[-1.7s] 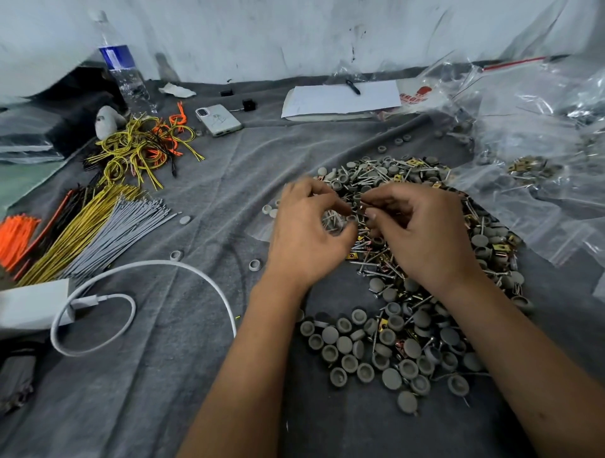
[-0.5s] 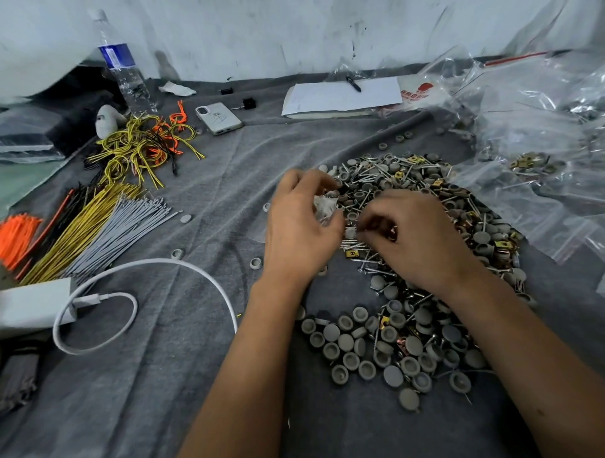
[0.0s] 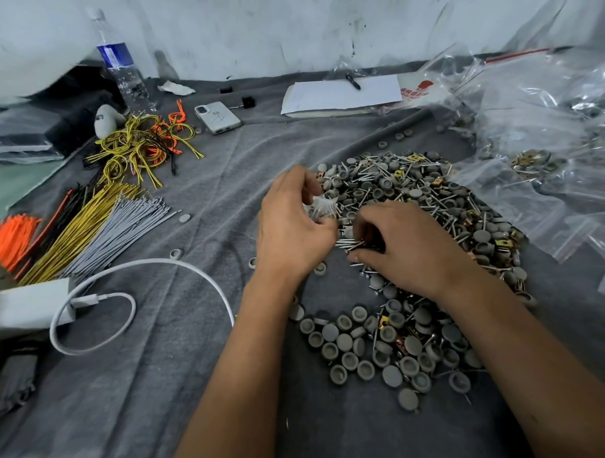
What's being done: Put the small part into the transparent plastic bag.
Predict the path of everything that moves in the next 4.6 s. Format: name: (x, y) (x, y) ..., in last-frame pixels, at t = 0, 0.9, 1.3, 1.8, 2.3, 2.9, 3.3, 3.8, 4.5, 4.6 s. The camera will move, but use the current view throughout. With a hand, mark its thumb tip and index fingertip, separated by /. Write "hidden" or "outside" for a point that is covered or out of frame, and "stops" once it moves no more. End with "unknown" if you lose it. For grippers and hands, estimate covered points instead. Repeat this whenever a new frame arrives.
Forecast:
clear zip bag with small hardware: (322, 208) (341, 208) (337, 204) (338, 219) (335, 219) (335, 218) (334, 218) (330, 212) stops
left hand: (323, 219)/(320, 199) (340, 192)/(328, 210) (328, 186)/(321, 203) (317, 211)/(342, 206) (354, 222)/(351, 212) (356, 221)/(355, 216) (348, 218)/(353, 216) (346, 224)/(338, 194) (306, 199)/(304, 203) (309, 200)/(308, 207)
right hand: (345, 255)/(357, 240) (355, 211)/(359, 206) (370, 237)/(359, 231) (368, 213)/(357, 200) (361, 222)/(356, 206) (366, 216)/(356, 200) (368, 216)/(356, 203) (366, 243)/(365, 239) (365, 224)/(363, 222) (367, 218)/(359, 213)

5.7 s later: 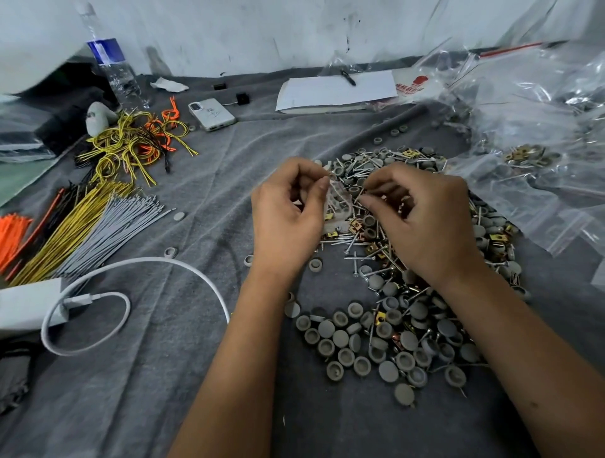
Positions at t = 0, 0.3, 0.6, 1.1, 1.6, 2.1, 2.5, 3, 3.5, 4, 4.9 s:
clear zip bag with small hardware: (337, 200) (328, 198) (333, 202) (340, 203) (346, 207) (346, 205) (359, 209) (361, 211) (352, 203) stops
left hand: (322, 182)/(328, 180) (305, 181)/(321, 178) (315, 184)/(332, 181) (320, 186)/(337, 182) (330, 189)/(347, 184) (326, 184)/(343, 181) (341, 190)/(357, 188) (345, 194)/(361, 188) (329, 182)/(346, 175) stops
right hand: (362, 197)/(366, 183) (358, 254)/(365, 244) (364, 222)/(369, 218) (360, 219)/(359, 201) (360, 207)/(361, 192) (381, 271)/(372, 262) (375, 219)/(373, 218) (371, 217)/(370, 196) (367, 252)/(372, 242) (368, 252)/(371, 234) (377, 240)/(381, 232)

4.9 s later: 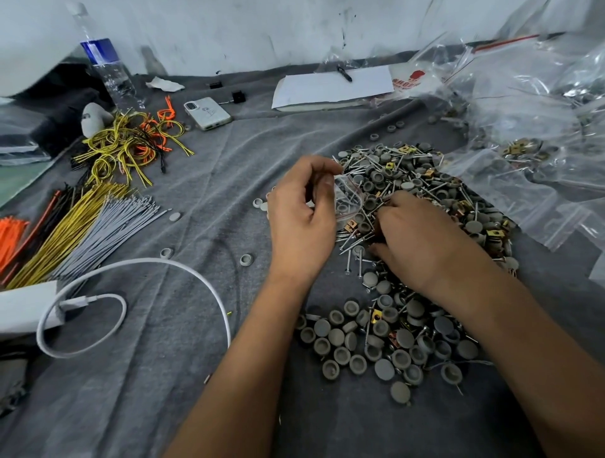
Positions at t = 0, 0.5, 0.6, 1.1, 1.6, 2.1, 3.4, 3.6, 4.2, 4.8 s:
clear zip bag with small hardware: (346, 198) (349, 199) (353, 202) (351, 206) (305, 192) (290, 188) (318, 192) (321, 192) (343, 201) (359, 206)
left hand: (324, 180)/(340, 173) (329, 180)/(346, 173) (333, 181)/(348, 176) (331, 180)/(347, 172) (276, 167)/(281, 157) (263, 170)/(262, 157) (292, 170)/(299, 159) (295, 171)/(302, 159) (319, 175)/(331, 167) (341, 181)/(355, 174)
right hand: (373, 237)/(377, 229) (377, 189)/(383, 184) (372, 195)/(377, 185) (372, 199)/(355, 181) (365, 231)/(373, 223) (366, 242)/(376, 235) (385, 267)/(371, 258) (377, 238)/(368, 224) (389, 193)/(392, 163) (368, 200)/(369, 177)

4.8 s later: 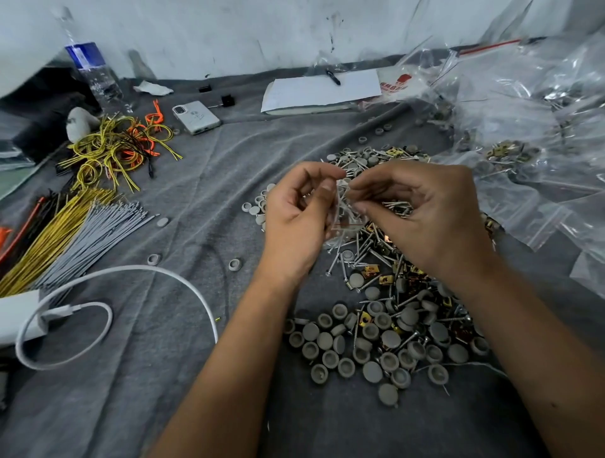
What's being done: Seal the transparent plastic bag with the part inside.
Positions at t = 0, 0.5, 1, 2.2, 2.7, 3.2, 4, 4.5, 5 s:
clear zip bag with small hardware: (346, 210) (324, 209) (362, 183) (370, 200) (389, 223) (380, 224) (373, 232) (371, 240) (380, 236)
left hand: (328, 185)/(341, 178) (312, 172)/(319, 159) (358, 191)/(365, 190) (356, 190)/(357, 208) (373, 241)/(358, 236) (339, 189)/(344, 199) (349, 193)/(349, 200) (356, 201)/(357, 205) (351, 196)/(350, 204)
right hand: (355, 203)/(355, 181) (344, 219)/(338, 175) (391, 159)/(393, 163) (403, 154)/(383, 170) (411, 143)/(396, 167) (403, 151)/(391, 168) (379, 169)/(374, 180) (362, 186)/(361, 194) (362, 192)/(363, 192)

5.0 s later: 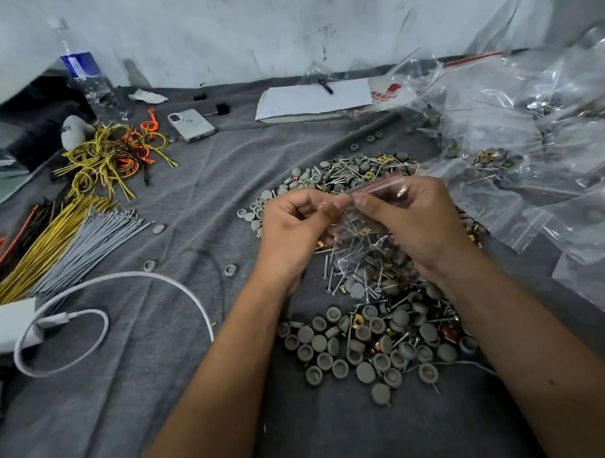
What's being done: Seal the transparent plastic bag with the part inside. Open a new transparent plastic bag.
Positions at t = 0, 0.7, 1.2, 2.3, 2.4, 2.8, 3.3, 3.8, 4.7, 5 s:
clear zip bag with small hardware: (371, 241) (387, 164) (527, 106) (514, 138) stops
empty clear zip bag: hidden hidden hidden hidden hidden (347, 187) (343, 213) (343, 209) (340, 220) (369, 207)
empty clear zip bag: hidden hidden hidden hidden hidden hidden (391, 207) (395, 206) (380, 204) (408, 212)
left hand: (343, 202)/(342, 211) (364, 179)/(369, 182) (487, 111)/(484, 109) (550, 186)/(541, 182) (511, 184)/(505, 175) (301, 157)/(328, 168) (304, 211)/(290, 196) (297, 190)/(279, 201) (355, 185)/(369, 190) (329, 195)/(331, 194)
right hand: (353, 199)/(355, 199) (405, 162)/(397, 167) (554, 98)/(546, 112) (534, 152)/(531, 188) (508, 156)/(503, 171) (378, 138)/(371, 139) (404, 177)/(395, 177) (402, 166)/(404, 189) (377, 189)/(362, 188) (417, 173)/(410, 169)

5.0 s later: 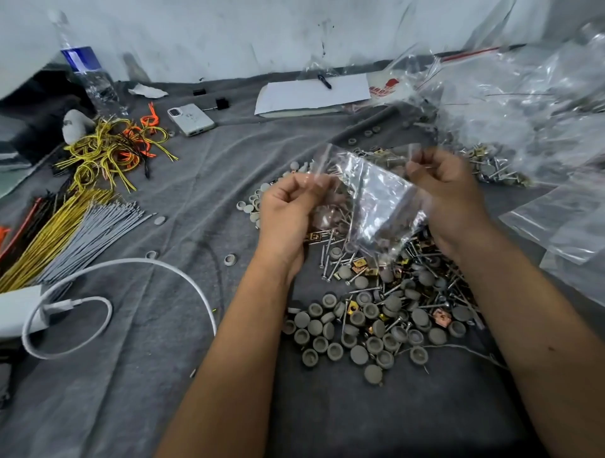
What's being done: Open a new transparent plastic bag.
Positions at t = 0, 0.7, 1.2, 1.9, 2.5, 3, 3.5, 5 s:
empty clear zip bag: (364, 198) (305, 169) (353, 194) (359, 196) (358, 189) (356, 193) (355, 190) (349, 188)
empty clear zip bag: (402, 203) (469, 206) (530, 209) stops
left hand: (325, 186)/(328, 186) (289, 163)/(282, 182) (352, 213)/(345, 201) (363, 202)/(366, 204) (362, 204)/(362, 204) (359, 203)/(363, 208) (357, 203)/(359, 213) (327, 194)/(325, 209)
right hand: (411, 165)/(404, 161) (419, 148)/(418, 150) (363, 191)/(358, 205) (365, 186)/(365, 202) (372, 192)/(367, 205) (369, 193)/(366, 206) (363, 191)/(365, 209) (371, 204)/(381, 212)

